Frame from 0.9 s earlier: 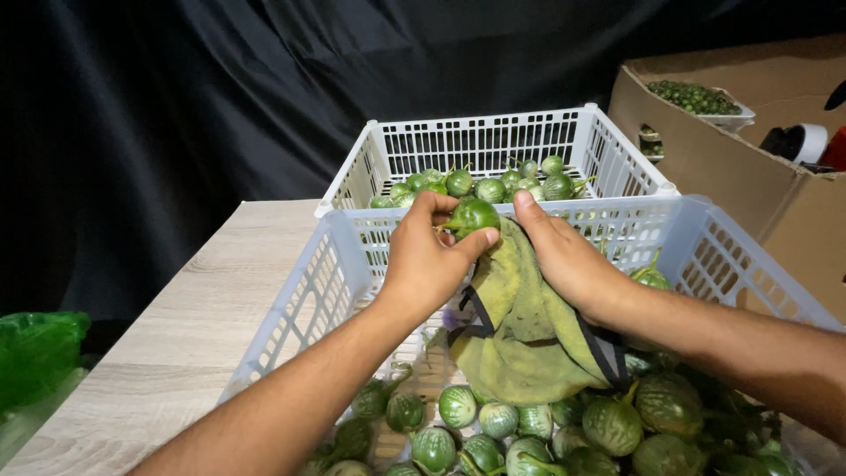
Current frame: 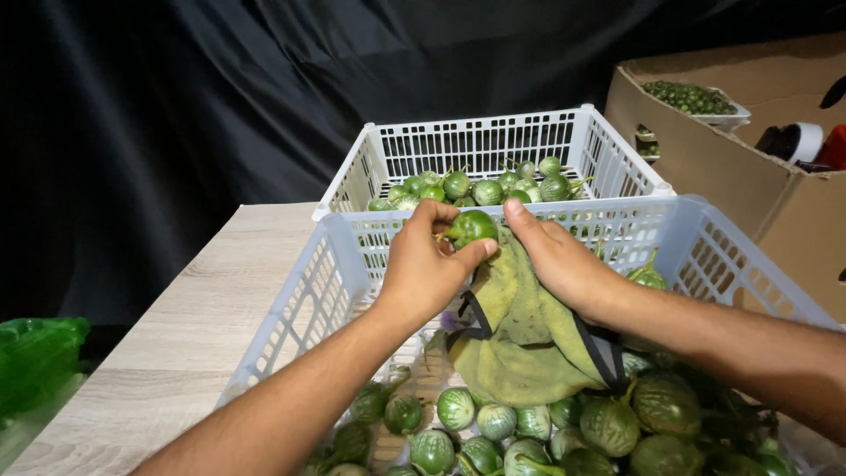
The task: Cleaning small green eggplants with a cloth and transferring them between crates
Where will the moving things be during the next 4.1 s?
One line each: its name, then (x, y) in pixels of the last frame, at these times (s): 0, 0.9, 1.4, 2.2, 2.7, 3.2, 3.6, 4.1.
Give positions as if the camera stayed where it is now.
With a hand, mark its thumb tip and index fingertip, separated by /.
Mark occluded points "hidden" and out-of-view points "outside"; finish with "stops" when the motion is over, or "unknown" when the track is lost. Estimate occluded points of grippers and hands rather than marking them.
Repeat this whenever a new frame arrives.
small round green eggplant: (473, 229) (464, 225) (488, 234) (488, 236) (479, 261) (474, 273) (469, 274) (475, 285)
yellow-green and gray cloth: (529, 331) (527, 330) (534, 327) (537, 328) (533, 325) (541, 340) (536, 337) (542, 349)
left hand: (490, 245)/(457, 218) (481, 242)/(449, 213) (505, 254)/(473, 215) (505, 253)/(472, 221) (495, 287)/(470, 249) (494, 293)/(470, 265) (494, 301)/(466, 276) (497, 310)/(469, 283)
right hand: (511, 194)/(494, 238) (508, 199)/(489, 246) (518, 181)/(501, 230) (519, 188)/(502, 235) (497, 213)/(479, 249) (487, 260)/(475, 251) (498, 249)/(468, 262) (485, 286)/(474, 270)

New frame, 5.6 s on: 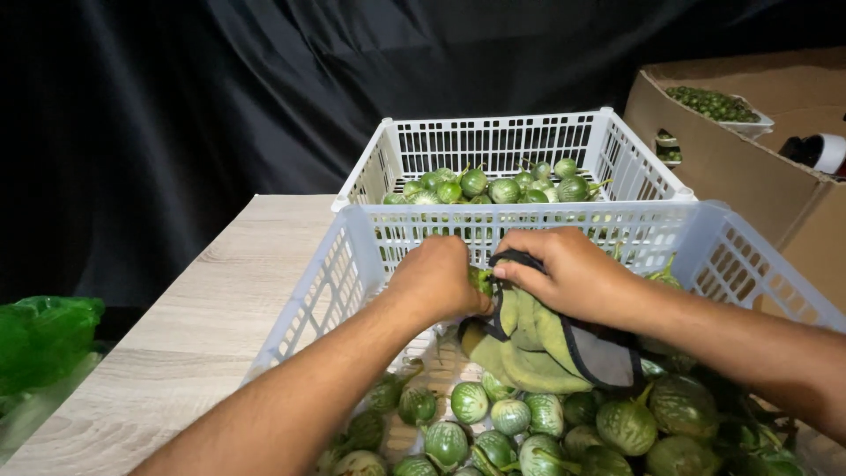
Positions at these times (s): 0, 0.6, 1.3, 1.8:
small round green eggplant: (478, 280) (487, 285) (485, 288) (489, 297)
right hand: (499, 272)/(496, 264) (505, 280)/(487, 276) (494, 278)/(483, 274) (495, 286)/(486, 283)

